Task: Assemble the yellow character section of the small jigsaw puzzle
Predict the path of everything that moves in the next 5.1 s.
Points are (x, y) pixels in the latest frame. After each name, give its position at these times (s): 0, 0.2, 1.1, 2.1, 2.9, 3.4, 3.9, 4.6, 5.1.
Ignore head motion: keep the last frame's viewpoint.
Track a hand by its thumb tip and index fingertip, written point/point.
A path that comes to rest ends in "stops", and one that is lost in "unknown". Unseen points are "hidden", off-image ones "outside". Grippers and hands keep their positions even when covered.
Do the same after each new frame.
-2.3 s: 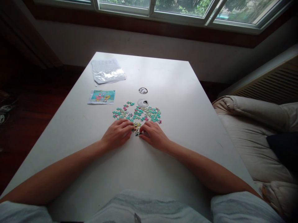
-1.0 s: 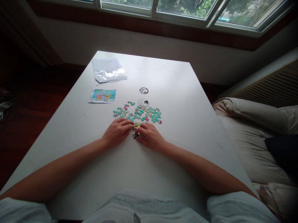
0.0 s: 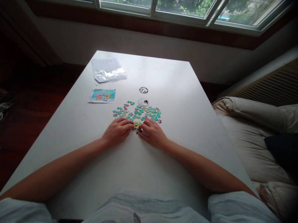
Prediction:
right hand: (140, 133)/(139, 131) (140, 133)/(139, 131) (145, 131)/(143, 129) (145, 129)/(144, 129) (145, 129)/(143, 129) (140, 134)/(139, 130) (140, 133)/(140, 130) stops

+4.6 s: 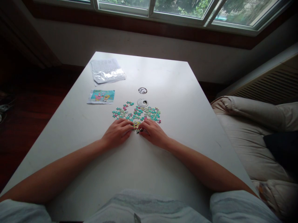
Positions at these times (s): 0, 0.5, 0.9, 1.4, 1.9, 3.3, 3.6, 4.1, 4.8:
right hand: (141, 132)/(139, 130) (139, 132)/(136, 130) (139, 132)/(140, 131) (139, 133)/(137, 131) (140, 132)/(139, 130) (140, 132)/(139, 129) (140, 132)/(139, 129) (141, 131)/(139, 132) (146, 122)/(145, 123)

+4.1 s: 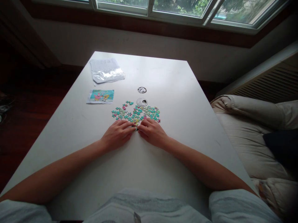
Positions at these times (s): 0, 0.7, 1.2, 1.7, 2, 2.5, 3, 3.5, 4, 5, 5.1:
puzzle piece with dark markings: (136, 128) (136, 131) (136, 131) (134, 132) (134, 132) (134, 132) (134, 132) (135, 131) (137, 133) (139, 136) (139, 136)
left hand: (131, 133)/(137, 130) (132, 134)/(137, 132) (131, 135)/(137, 131) (130, 134)/(135, 131) (130, 134)/(136, 131) (130, 134)/(136, 131) (130, 134)/(136, 131) (130, 134)/(136, 131) (131, 136)/(138, 133) (133, 139)/(140, 136) (133, 139)/(140, 136)
right hand: (140, 131)/(139, 131) (145, 121)/(145, 122) (144, 120)/(142, 120) (141, 110)/(138, 109) (143, 106)/(140, 105) (146, 102)/(143, 102) (155, 101)/(152, 102) (162, 105)/(158, 106) (157, 108)/(155, 106) stops

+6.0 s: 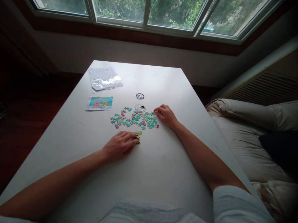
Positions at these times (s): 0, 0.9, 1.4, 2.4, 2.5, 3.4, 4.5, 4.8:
teal and yellow puzzle piece: (126, 108) (126, 108) (126, 108) (126, 109) (127, 109) (136, 129) (137, 132) (137, 132)
right hand: (156, 112)/(154, 112) (156, 113)/(154, 112) (148, 112)/(147, 112) (127, 109)/(126, 109) (128, 110)/(127, 109) (141, 130)/(137, 130) (139, 135)/(138, 133) (139, 135)/(138, 133)

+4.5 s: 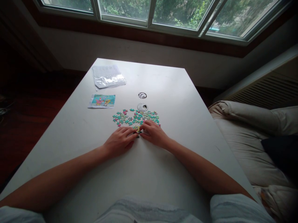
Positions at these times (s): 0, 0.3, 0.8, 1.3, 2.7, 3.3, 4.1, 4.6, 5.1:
left hand: (133, 140)/(139, 136) (133, 140)/(140, 136) (132, 140)/(139, 136) (132, 140)/(139, 136) (132, 140)/(139, 137) (133, 142)/(139, 137) (133, 142)/(140, 138) (119, 119)/(122, 115) (111, 117)/(110, 112)
right hand: (141, 134)/(140, 131) (141, 133)/(140, 131) (140, 133)/(141, 132) (140, 132)/(142, 133) (142, 128)/(143, 130) (164, 115)/(162, 115) (160, 115)/(158, 115) (161, 115)/(159, 115) (163, 114)/(161, 114)

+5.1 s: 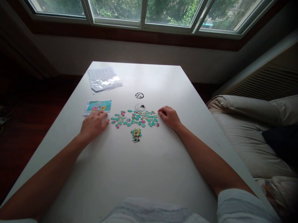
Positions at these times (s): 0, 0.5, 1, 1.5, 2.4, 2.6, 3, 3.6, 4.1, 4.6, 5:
colorful reference picture sheet: (98, 108) (95, 116) (93, 119) stops
assembled yellow character puzzle section: (136, 135) (136, 135) (136, 135) (136, 135) (136, 135) (136, 133) (135, 132) (135, 132) (134, 131) stops
teal and yellow puzzle piece: (140, 136) (140, 136) (140, 136) (140, 136) (140, 136) (139, 134) (138, 134) (138, 133) (137, 132) stops
small teal puzzle piece: hidden hidden hidden hidden (131, 117) (131, 117) (131, 116) (130, 117) (129, 118) (132, 119) (135, 125)
left hand: (108, 119)/(107, 114) (112, 125)/(108, 123) (114, 129)/(110, 126) (112, 129)/(108, 127) (126, 141)/(129, 135) (134, 151)/(139, 141) (132, 147)/(137, 140) (132, 145)/(137, 138) (131, 145)/(136, 138) (129, 142)/(135, 136) (129, 142)/(135, 136)
right hand: (160, 113)/(158, 113) (159, 113)/(157, 114) (158, 113)/(157, 114) (154, 114)/(152, 115) (132, 117)/(130, 117) (132, 118)/(130, 117) (131, 117)/(129, 116) (132, 119)/(130, 118) (131, 119)/(129, 118) (132, 119)/(132, 119) (138, 127)/(136, 127)

